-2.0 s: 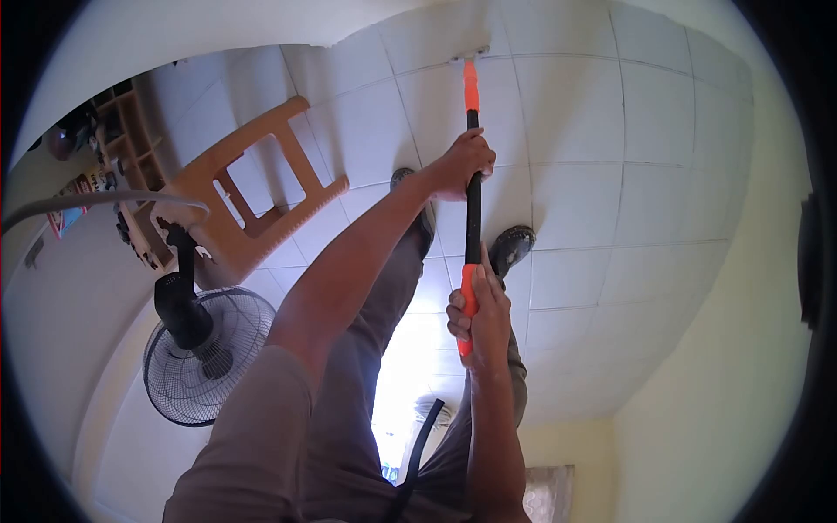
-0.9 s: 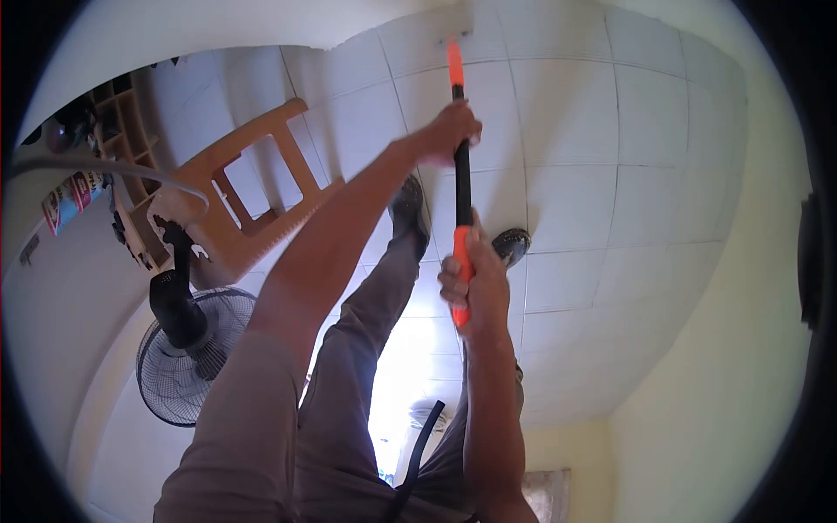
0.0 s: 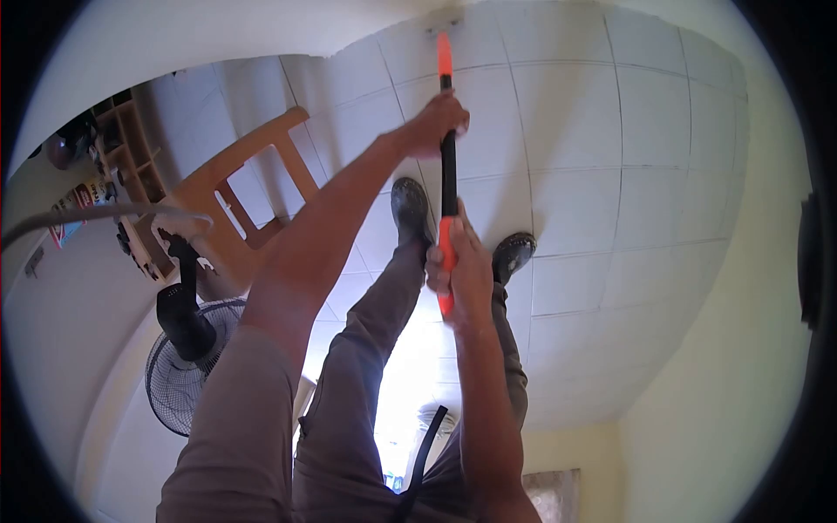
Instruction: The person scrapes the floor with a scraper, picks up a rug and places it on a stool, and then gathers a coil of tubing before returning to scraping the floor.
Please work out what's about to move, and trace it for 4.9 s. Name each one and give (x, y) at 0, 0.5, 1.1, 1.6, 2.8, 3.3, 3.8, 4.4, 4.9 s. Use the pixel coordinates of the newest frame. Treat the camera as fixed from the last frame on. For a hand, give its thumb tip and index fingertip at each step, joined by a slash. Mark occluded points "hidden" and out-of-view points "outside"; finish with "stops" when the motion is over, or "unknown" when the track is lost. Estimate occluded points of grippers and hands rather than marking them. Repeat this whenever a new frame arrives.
orange and black long-handled scraper: (449, 167) (477, 217) (445, 207) (391, 209) (345, 237) (336, 223) (332, 229) (331, 217) (325, 200)
left hand: (453, 136)/(457, 132) (477, 198)/(477, 194) (450, 185)/(449, 181) (400, 187)/(394, 190) (358, 178)/(350, 161) (353, 164)/(349, 150) (349, 166)/(348, 151) (350, 156)/(348, 142) (343, 143)/(343, 135)
right hand: (458, 220)/(451, 203) (492, 280)/(484, 261) (456, 265)/(454, 247) (398, 268)/(399, 249) (340, 293)/(345, 274) (332, 276)/(338, 260) (324, 279)/(330, 262) (324, 270)/(331, 252) (318, 252)/(325, 235)

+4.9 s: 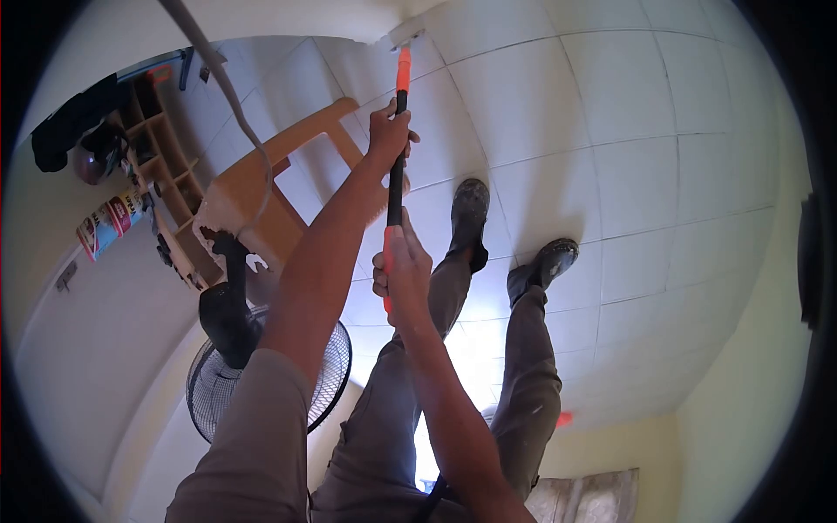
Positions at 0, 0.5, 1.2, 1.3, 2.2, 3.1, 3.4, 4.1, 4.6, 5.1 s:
orange and black long-handled scraper: (396, 177) (400, 186) (402, 170) (410, 201) (418, 217) (413, 183) (421, 198) (420, 175) (500, 214) (485, 188)
left hand: (409, 117)/(405, 112) (411, 120)/(410, 110) (413, 107)/(411, 108) (420, 134)/(418, 128) (430, 147)/(424, 136) (423, 118)/(420, 117) (429, 131)/(426, 130) (425, 112)/(413, 105) (498, 149)/(475, 130) (484, 119)/(462, 105)
right hand: (397, 230)/(400, 214) (399, 238)/(402, 223) (408, 224)/(408, 210) (411, 257)/(414, 243) (419, 271)/(420, 252) (421, 237)/(420, 222) (427, 254)/(426, 237) (431, 229)/(426, 211) (513, 268)/(507, 250) (495, 238)/(491, 222)

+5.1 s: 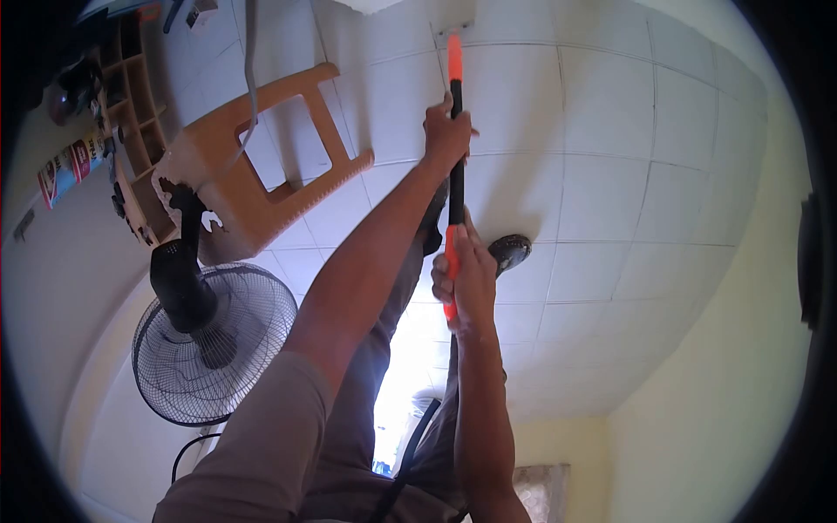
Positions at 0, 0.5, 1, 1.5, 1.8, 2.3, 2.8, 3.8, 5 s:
orange and black long-handled scraper: (456, 177) (456, 186) (457, 160) (462, 150) (457, 139) (453, 153) (476, 196) (544, 236) (547, 428)
left hand: (468, 110)/(448, 93) (467, 124)/(452, 110) (465, 101)/(460, 99) (469, 96)/(469, 96) (464, 82)/(459, 84) (465, 94)/(462, 94) (488, 133)/(469, 109) (505, 193)/(496, 179) (376, 468)/(380, 443)
right hand: (462, 227)/(458, 210) (460, 241)/(459, 222) (464, 219)/(461, 204) (473, 205)/(467, 191) (466, 192)/(464, 176) (458, 209)/(454, 192) (483, 252)/(478, 231) (527, 315)/(521, 288) (516, 452)/(514, 446)

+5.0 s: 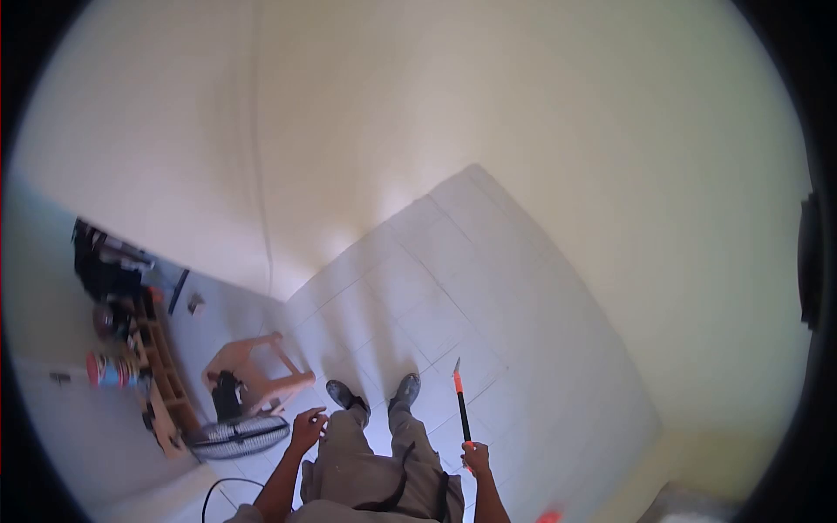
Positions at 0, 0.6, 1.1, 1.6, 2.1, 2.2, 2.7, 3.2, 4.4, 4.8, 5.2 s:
orange and black long-handled scraper: (463, 414) (443, 438) (413, 519) outside outside outside outside outside outside hidden hidden
left hand: (325, 418)/(325, 409) (319, 500)/(317, 494) outside outside outside outside outside outside outside outside outside
right hand: (462, 444)/(463, 447) (464, 453)/(469, 456) (448, 519)/(457, 519) outside outside outside outside outside outside outside outside

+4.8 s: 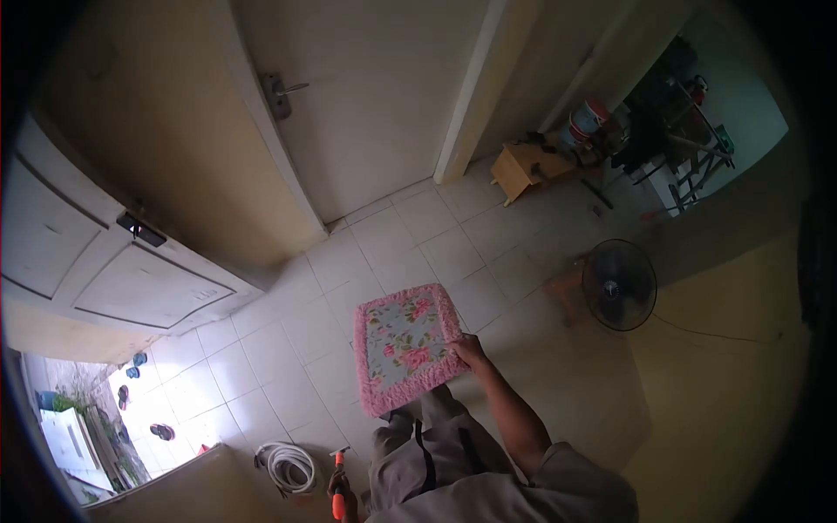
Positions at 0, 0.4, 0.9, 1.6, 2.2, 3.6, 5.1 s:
orange and black long-handled scraper: (339, 481) (372, 430) (454, 332) (497, 210) (560, 143) hidden hidden
pink-edged floral rug: (407, 345) (495, 318) (543, 221) (546, 142) (523, 161) (523, 161) hidden
left hand: (349, 465)/(346, 460) (388, 407)/(388, 400) (457, 333)/(456, 327) (503, 223)/(500, 204) (567, 152)/(570, 150) (580, 240)/(576, 239) unknown
right hand: (456, 347)/(463, 334) (521, 341)/(523, 326) (565, 219)/(569, 209) (568, 147)/(568, 148) (560, 154)/(552, 163) (500, 192)/(499, 194) (326, 435)/(325, 430)

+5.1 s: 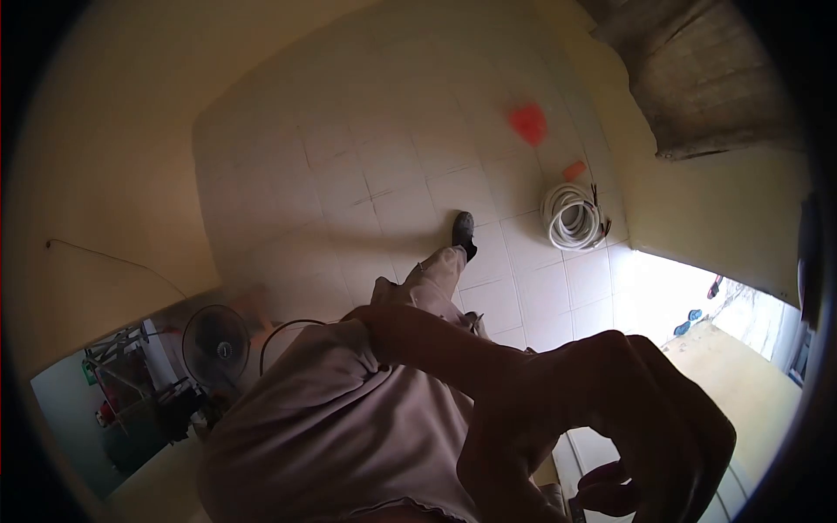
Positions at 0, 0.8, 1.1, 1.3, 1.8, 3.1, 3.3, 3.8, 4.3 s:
red plastic bag with small paint roller: (528, 124) (528, 124) (528, 124) (528, 124) (518, 81) (699, 156) (667, 177) (690, 125) hidden
brown lace curtain: (700, 76) (700, 76) (700, 76) (700, 76) (700, 76) (700, 76) (700, 76) outside (732, 72)
left hand: outside (531, 99)/(530, 106) (534, 96)/(532, 104) (523, 108)/(521, 111) (517, 77)/(510, 81) (712, 127)/(705, 126) (744, 164)/(749, 162) (712, 61)/(711, 51) (658, 53)/(650, 54)
right hand: (502, 354)/(502, 351) (564, 192)/(563, 194) (549, 139)/(549, 141) (542, 118)/(554, 116) (532, 79)/(532, 80) (694, 163)/(687, 162) (676, 186)/(673, 193) (702, 131)/(700, 136) (694, 111)/(694, 112)

